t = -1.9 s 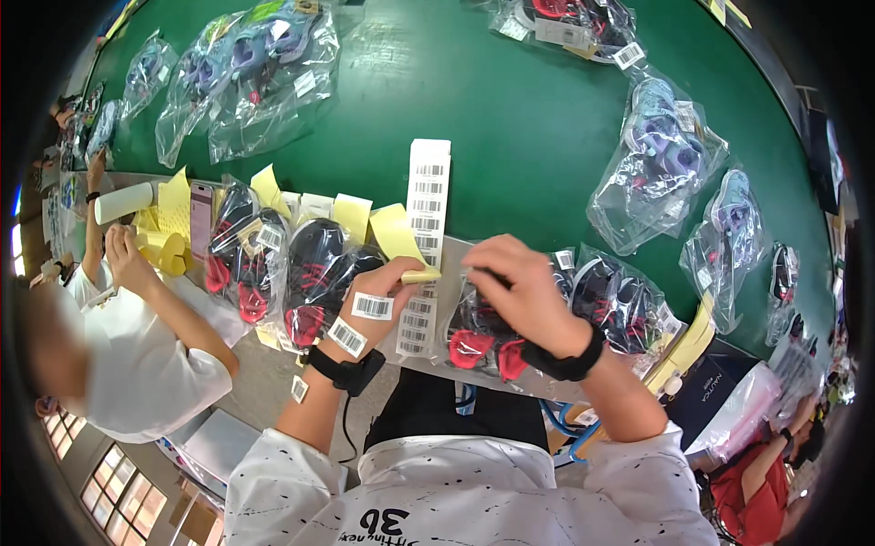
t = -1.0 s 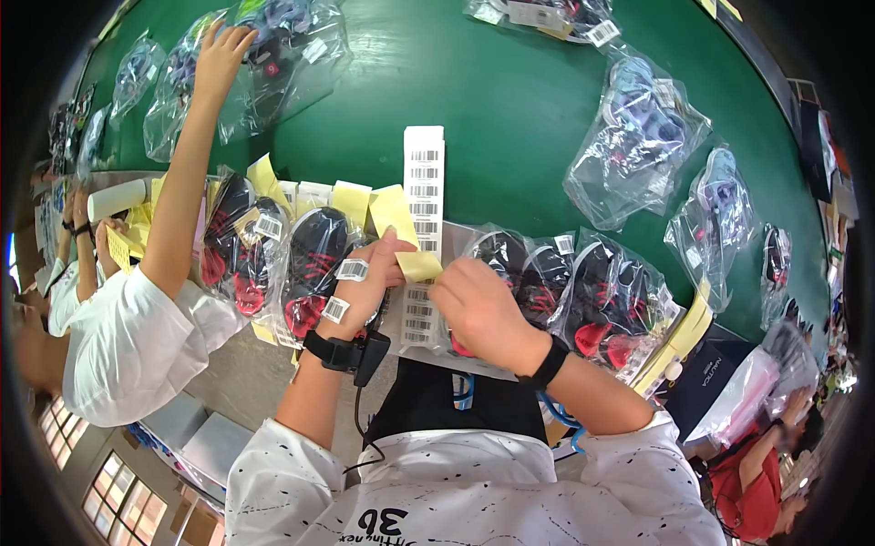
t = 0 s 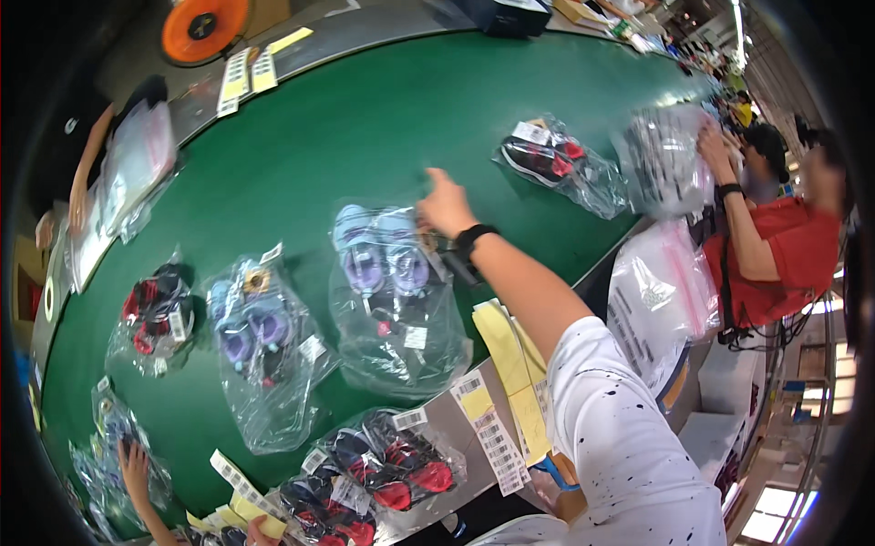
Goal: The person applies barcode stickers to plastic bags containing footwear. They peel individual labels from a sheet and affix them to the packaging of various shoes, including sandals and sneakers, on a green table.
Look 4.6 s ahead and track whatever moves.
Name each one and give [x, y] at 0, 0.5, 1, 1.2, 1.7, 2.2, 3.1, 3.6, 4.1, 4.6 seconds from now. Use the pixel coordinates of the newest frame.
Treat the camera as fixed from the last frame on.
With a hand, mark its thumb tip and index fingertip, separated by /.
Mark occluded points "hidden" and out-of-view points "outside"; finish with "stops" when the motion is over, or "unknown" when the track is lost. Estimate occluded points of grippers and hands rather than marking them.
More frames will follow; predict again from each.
bagged light blue sandals: [394, 293] [360, 307] stops
white barcode sticker: [383, 226] [427, 150] [362, 195] [371, 210] hidden hidden hidden hidden hidden hidden
left hand: [247, 516]/[261, 512] [243, 519]/[257, 515] [244, 520]/[261, 513] [248, 516]/[266, 509] [252, 518]/[238, 502] [216, 544]/[227, 517] outside outside [242, 495]/[239, 490] [239, 504]/[227, 489]
right hand: [422, 205]/[427, 173] [409, 200]/[422, 171] [379, 188]/[385, 187] [382, 203]/[389, 202] [351, 248]/[335, 216] outside outside [261, 545]/[259, 545] outside outside

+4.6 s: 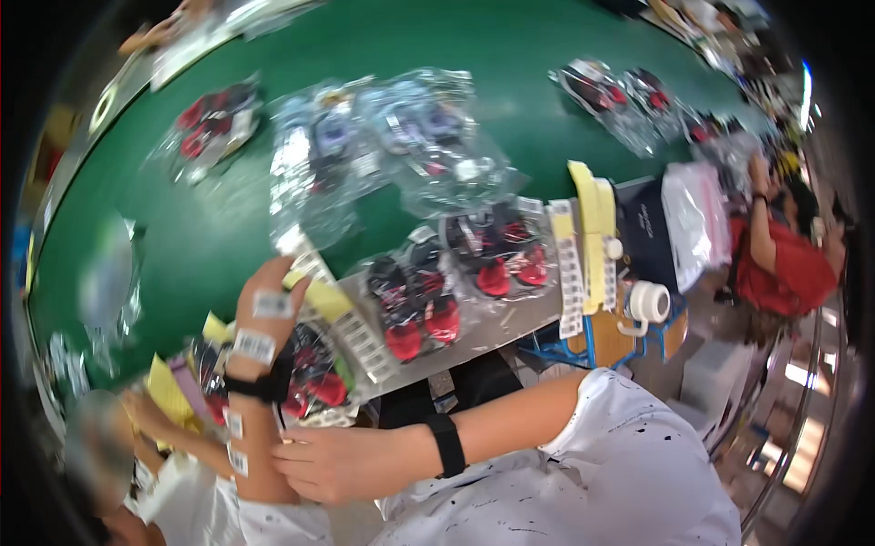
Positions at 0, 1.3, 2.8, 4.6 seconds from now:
left hand: [292, 284]/[282, 265] [554, 283]/[552, 250] [604, 279]/[588, 262] [594, 260]/[582, 252]
right hand: [325, 487]/[300, 474] [596, 255]/[598, 248] [597, 237]/[586, 230] [592, 234]/[579, 225]

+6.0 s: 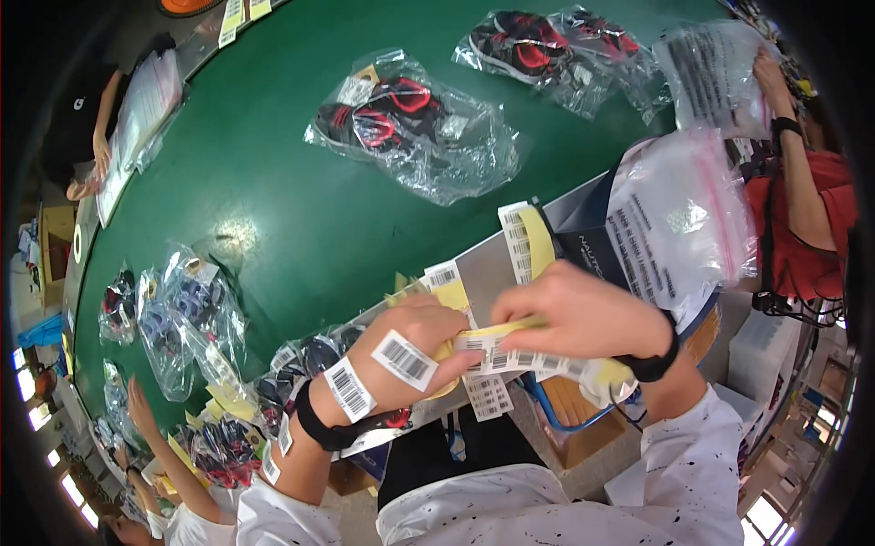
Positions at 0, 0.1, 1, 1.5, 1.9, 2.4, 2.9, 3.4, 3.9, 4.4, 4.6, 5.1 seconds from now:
bundle of yellow label strips: [472, 348] [501, 307] [344, 324] [270, 343] [293, 307] [384, 240] [431, 213] [446, 213] [435, 224] [458, 234] [462, 228] [468, 212]
white barcode sticker: hidden hidden [301, 296] [223, 336] [246, 295] [353, 220] [409, 189] [435, 190] [460, 153] [384, 61] [379, 69] [364, 68]
white barcode sticker: hidden hidden [334, 319] [278, 355] [305, 314] [392, 250] [440, 223] [447, 222] [432, 228] [462, 248] [466, 241] [462, 207]
white barcode sticker: hidden hidden [345, 346] [284, 377] [308, 339] [397, 270] [448, 245] [457, 238] [440, 243] [467, 261] [471, 252] [477, 223]
left hand: [471, 364]/[455, 337] [459, 339]/[445, 328] [321, 307]/[309, 263] [269, 341]/[260, 296] [296, 306]/[297, 272] [384, 240]/[386, 212] [427, 204]/[428, 185] [417, 182]/[444, 190] [405, 193]/[415, 202] [439, 219]/[446, 231] [444, 215]/[451, 226] [467, 212]/[463, 205]
right hand: [517, 338]/[510, 317] [574, 258]/[570, 234] [391, 374]/[394, 355] [285, 331]/[261, 293] [307, 282]/[278, 247] [410, 215]/[388, 189] [468, 204]/[445, 175] [478, 221]/[465, 199] [470, 176]/[464, 163] [392, 59]/[393, 63] [385, 66]/[388, 68] [464, 29]/[460, 10]

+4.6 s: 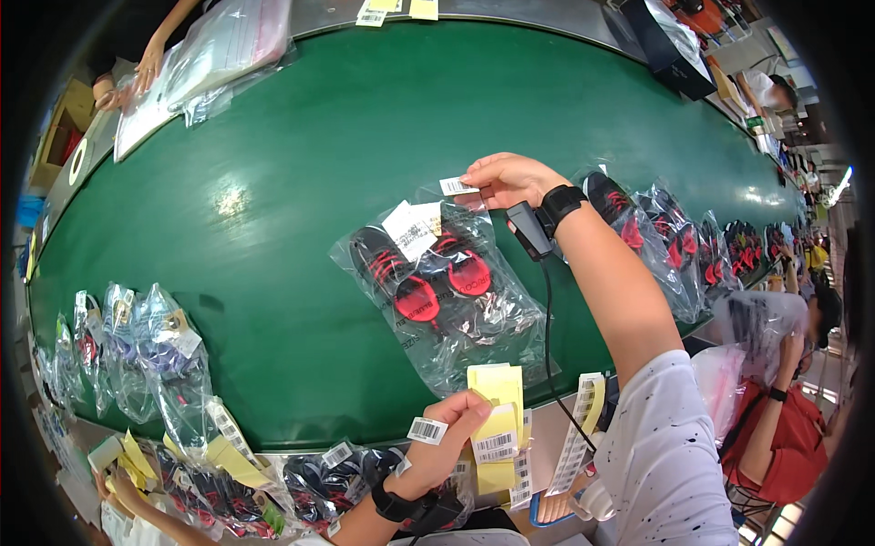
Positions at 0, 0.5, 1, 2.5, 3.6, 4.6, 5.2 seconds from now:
bundle of yellow label strips: [496, 426] [506, 415] [516, 415] [579, 377] [540, 376] [542, 363] [528, 365]
bagged black and red sneakers: [618, 221] [618, 221] [538, 240] [479, 245] stops
white barcode sticker: [459, 186] [365, 183] stops
white barcode sticker: [496, 440] [503, 407] [508, 391] hidden hidden [545, 356] [528, 357]
white barcode sticker: [498, 452] [511, 429] [517, 425] hidden hidden [552, 377] [535, 382]
left hand: [483, 407]/[486, 419] [506, 415]/[503, 405] [506, 412]/[492, 381] [601, 363]/[606, 343] [603, 369]/[597, 356] [546, 363]/[548, 342] [526, 363]/[535, 336]
right hand: [463, 175]/[464, 178] [562, 169]/[564, 138] [546, 237]/[569, 218] [619, 342]/[612, 319] [617, 334]/[611, 333] [566, 355]/[571, 343] [548, 358]/[546, 343]

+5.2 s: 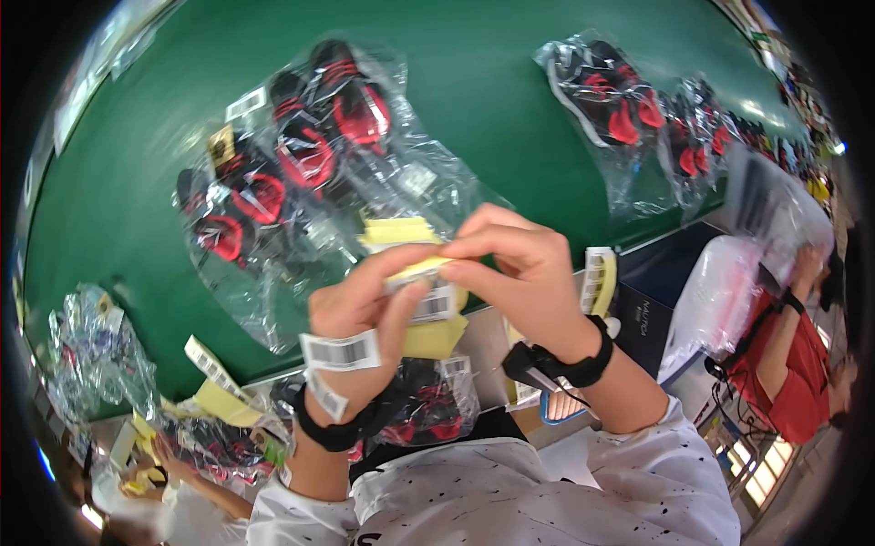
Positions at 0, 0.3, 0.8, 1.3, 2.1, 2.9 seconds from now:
bundle of yellow label strips: [418, 284] [440, 298] [430, 322] [418, 309] [398, 295] [409, 274]
white barcode sticker: [417, 274] [443, 299] [493, 294] [404, 32] [366, 204] [328, 48]
white barcode sticker: [429, 306] [455, 325] [477, 320] [403, 59] [389, 235] [406, 241]
left hand: [416, 282]/[423, 247] [439, 309]/[445, 278] [411, 292]/[426, 268] [409, 308]/[413, 273] [377, 260]/[396, 252] [392, 259]/[407, 253]
right hand: [445, 274]/[442, 255] [468, 295]/[468, 283] [512, 252]/[515, 232] [427, 29]/[430, 18] [402, 165]/[407, 161] [337, 33]/[340, 34]

